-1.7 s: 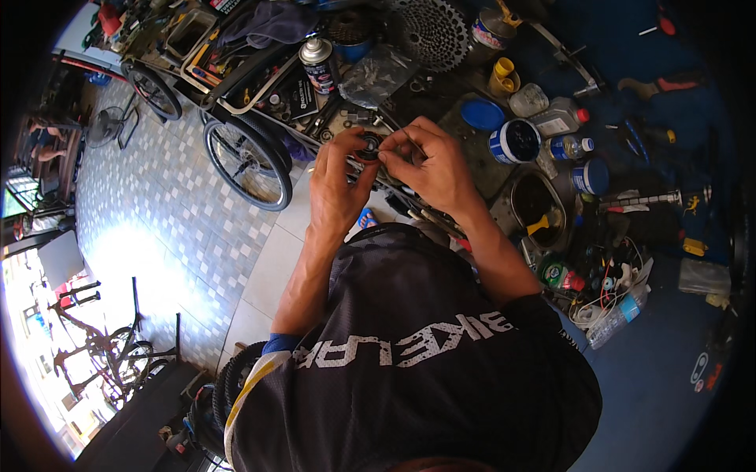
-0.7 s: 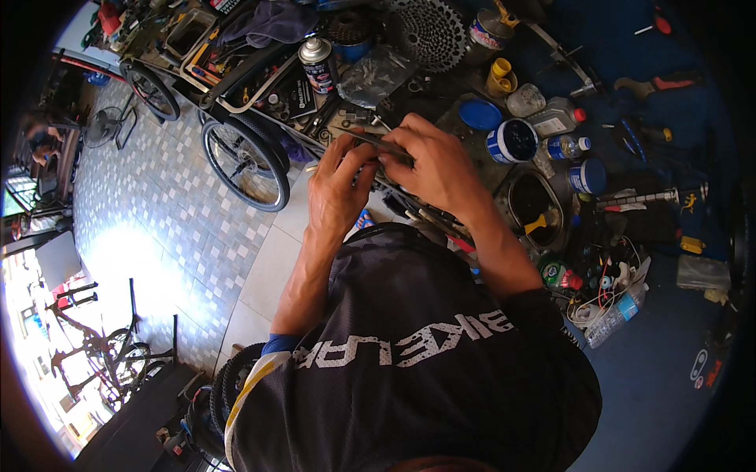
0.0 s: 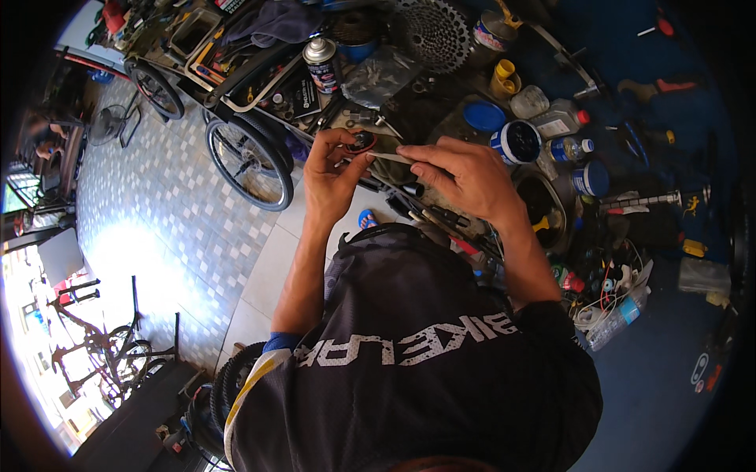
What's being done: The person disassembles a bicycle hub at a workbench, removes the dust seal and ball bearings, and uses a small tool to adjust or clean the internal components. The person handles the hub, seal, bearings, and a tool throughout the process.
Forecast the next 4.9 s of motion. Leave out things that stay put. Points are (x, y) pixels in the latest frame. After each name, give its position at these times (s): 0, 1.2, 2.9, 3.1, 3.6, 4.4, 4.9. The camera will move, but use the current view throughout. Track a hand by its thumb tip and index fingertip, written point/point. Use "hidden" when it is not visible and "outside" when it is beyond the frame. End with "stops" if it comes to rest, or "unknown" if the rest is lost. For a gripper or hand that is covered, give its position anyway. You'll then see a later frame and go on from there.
red and black freehub body: (360, 143) (364, 144) (383, 157) (385, 156) (390, 152) stops
scissor blade tool with purple handle: (404, 159) (400, 154) (473, 136) (475, 136) (466, 141) (427, 147) (419, 145)
left hand: (370, 155)/(352, 140) (376, 157)/(361, 143) (392, 171)/(382, 147) (393, 171)/(382, 145) (397, 166)/(379, 139) (395, 167)/(380, 146) (391, 171)/(390, 151)
right hand: (415, 170)/(404, 148) (409, 164)/(410, 153) (439, 141)/(434, 131) (439, 143)/(432, 132) (423, 155)/(422, 144) (409, 159)/(410, 146) (403, 158)/(404, 141)

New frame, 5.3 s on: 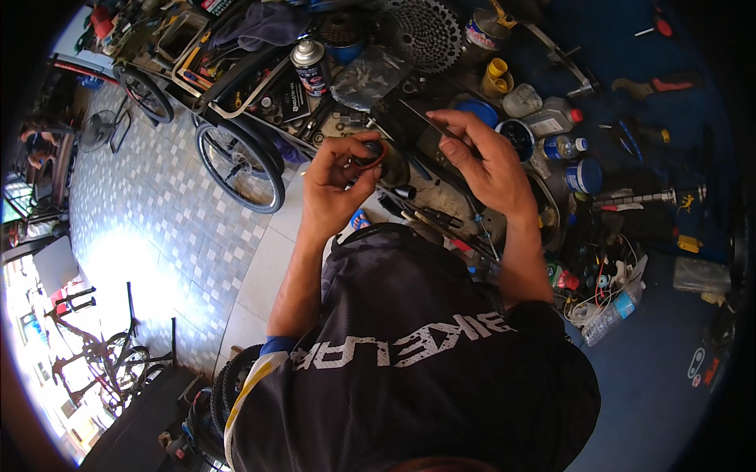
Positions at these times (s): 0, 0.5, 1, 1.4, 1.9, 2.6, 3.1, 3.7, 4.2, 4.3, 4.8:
red and black freehub body: (369, 152) (372, 152) (372, 155) (368, 151) (360, 156) (374, 155) (377, 157) (379, 162) (380, 163) (378, 162) (370, 149)
scissor blade tool with purple handle: (442, 129) (418, 160) (416, 161) (480, 112) (439, 143) (448, 141) (425, 136) (394, 151) (401, 147) (405, 143) (415, 161)
left hand: (377, 172)/(364, 152) (380, 174)/(368, 153) (380, 174)/(372, 155) (372, 169)/(360, 153) (374, 174)/(352, 143) (379, 171)/(367, 142) (385, 173)/(370, 142) (386, 175)/(377, 150) (386, 175)/(380, 157) (386, 175)/(377, 155) (376, 167)/(362, 147)
right hand: (434, 150)/(431, 120) (429, 167)/(426, 152) (430, 166)/(429, 155) (469, 124)/(478, 118) (435, 153)/(445, 151) (419, 144)/(420, 137) (401, 155)/(399, 147) (398, 163)/(404, 150) (394, 163)/(398, 144) (396, 160)/(396, 137) (435, 170)/(424, 156)

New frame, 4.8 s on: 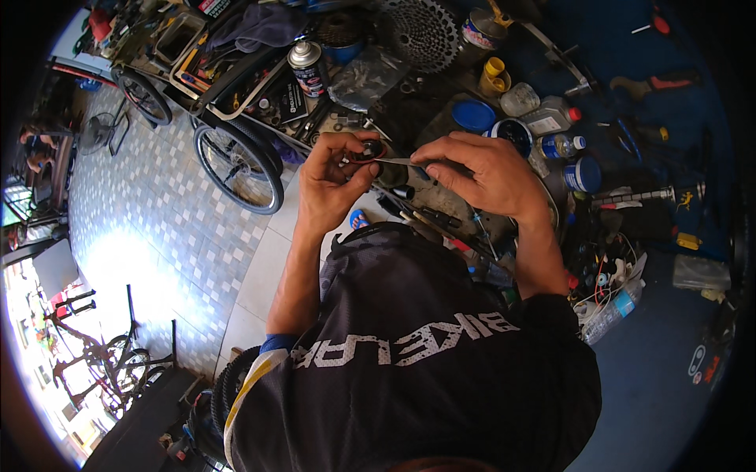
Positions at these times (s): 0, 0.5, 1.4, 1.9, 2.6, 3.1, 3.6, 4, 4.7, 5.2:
scissor blade tool with purple handle: (413, 162) (424, 158) (409, 138) (416, 161) (407, 161) (404, 165) (474, 111) (446, 147) (464, 124) (462, 122)
left hand: (374, 168)/(360, 148) (376, 166)/(361, 146) (379, 171)/(364, 151) (372, 169)/(355, 147) (373, 172)/(356, 152) (375, 174)/(362, 156) (362, 165)/(348, 150) (364, 168)/(341, 134) (369, 176)/(363, 144) (378, 177)/(369, 145)
right hand: (433, 170)/(422, 156) (428, 170)/(426, 147) (387, 162)/(390, 137) (426, 171)/(419, 152) (420, 169)/(414, 155) (420, 173)/(413, 157) (470, 123)/(474, 113) (444, 157)/(448, 153) (437, 139)/(447, 137) (422, 140)/(417, 127)

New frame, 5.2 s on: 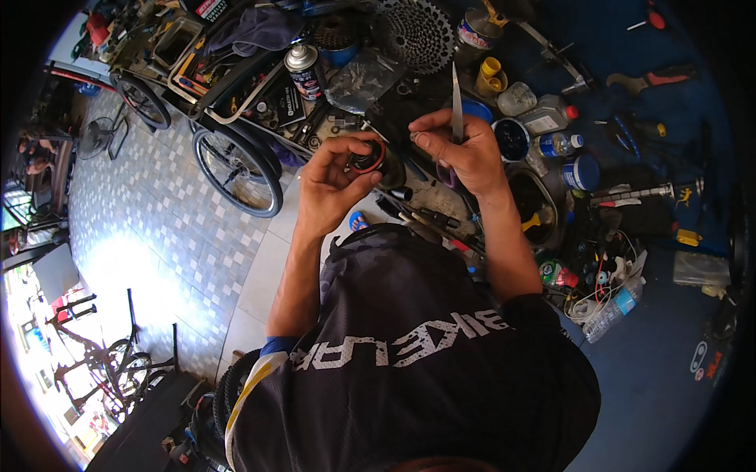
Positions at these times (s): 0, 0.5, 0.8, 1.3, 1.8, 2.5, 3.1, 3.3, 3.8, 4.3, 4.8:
scissor blade tool with purple handle: (457, 123) (458, 128) (446, 132) (418, 137) (410, 141) (417, 132) (411, 159) (407, 159) (442, 137) (437, 145) (434, 147)
left hand: (374, 179)/(365, 147) (384, 173)/(372, 143) (386, 173)/(375, 144) (381, 167)/(370, 139) (380, 170)/(373, 148) (377, 169)/(370, 149) (374, 171)/(360, 147) (371, 172)/(359, 148) (367, 167)/(357, 151) (364, 166)/(344, 134) (368, 172)/(349, 133)
right hand: (418, 141)/(413, 129) (419, 147)/(414, 138) (410, 158)/(401, 144) (396, 160)/(390, 148) (391, 160)/(390, 149) (394, 159)/(391, 138) (417, 167)/(414, 153) (415, 167)/(412, 153) (450, 143)/(452, 131) (438, 154)/(442, 151) (432, 162)/(438, 157)

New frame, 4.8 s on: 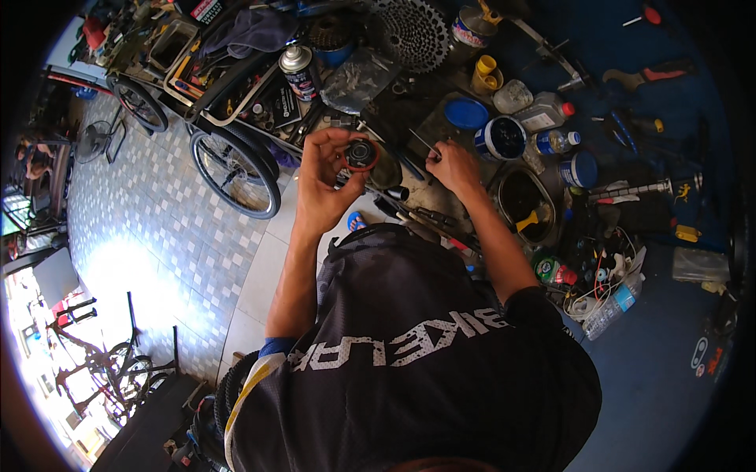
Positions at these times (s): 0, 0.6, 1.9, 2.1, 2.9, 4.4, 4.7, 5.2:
red and black freehub body: (360, 153) (375, 156) (374, 169) (374, 161) (367, 158) (362, 165) (367, 164) (377, 157)
scissor blade tool with purple handle: (431, 146) (423, 133) (398, 151) (412, 139) (410, 159) (437, 157) (462, 135) (454, 128)
left hand: (364, 172)/(344, 133) (373, 174)/(362, 140) (373, 184)/(376, 162) (368, 179)/(369, 159) (363, 177)/(360, 154) (373, 185)/(346, 146) (374, 183)/(357, 149) (381, 174)/(370, 143)
right hand: (429, 161)/(435, 156) (402, 153)/(402, 144) (394, 167)/(388, 152) (398, 156)/(391, 140) (419, 167)/(417, 155) (438, 170)/(444, 163) (437, 146)/(442, 141) (417, 149)/(415, 135)

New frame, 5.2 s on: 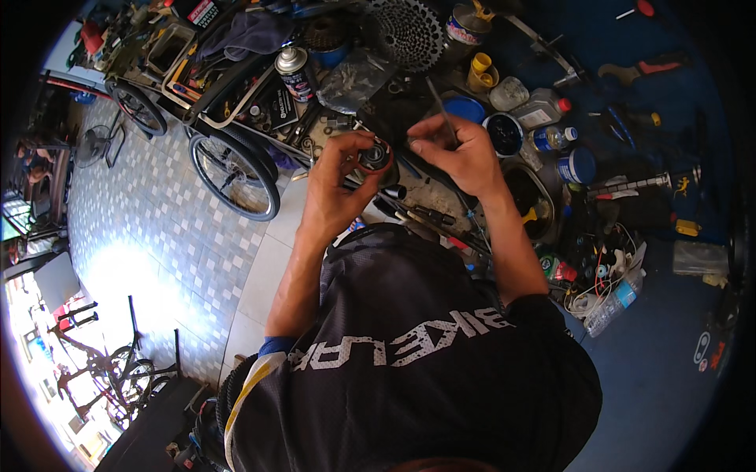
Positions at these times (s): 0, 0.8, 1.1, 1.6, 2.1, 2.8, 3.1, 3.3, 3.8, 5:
red and black freehub body: (373, 156) (371, 158) (369, 158) (364, 151) (363, 152) (363, 147) (351, 154) (327, 152) (284, 188) (290, 166)
scissor blade tool with purple handle: (449, 125) (401, 146) (403, 141) (413, 150) (401, 153) (456, 141) (437, 158) hidden hidden hidden
left hand: (378, 172)/(366, 142) (376, 173)/(363, 143) (375, 173)/(374, 150) (368, 171)/(357, 147) (369, 173)/(358, 149) (368, 163)/(348, 124) (360, 164)/(340, 129) (336, 159)/(315, 132) (291, 193)/(267, 174) (302, 178)/(266, 148)
right hand: (413, 147)/(411, 133) (389, 163)/(392, 146) (387, 161)/(385, 145) (417, 159)/(416, 148) (409, 161)/(411, 150) (457, 149)/(460, 132) (443, 165)/(448, 159) (431, 159)/(439, 154) (310, 61)/(302, 30) (282, 30)/outside

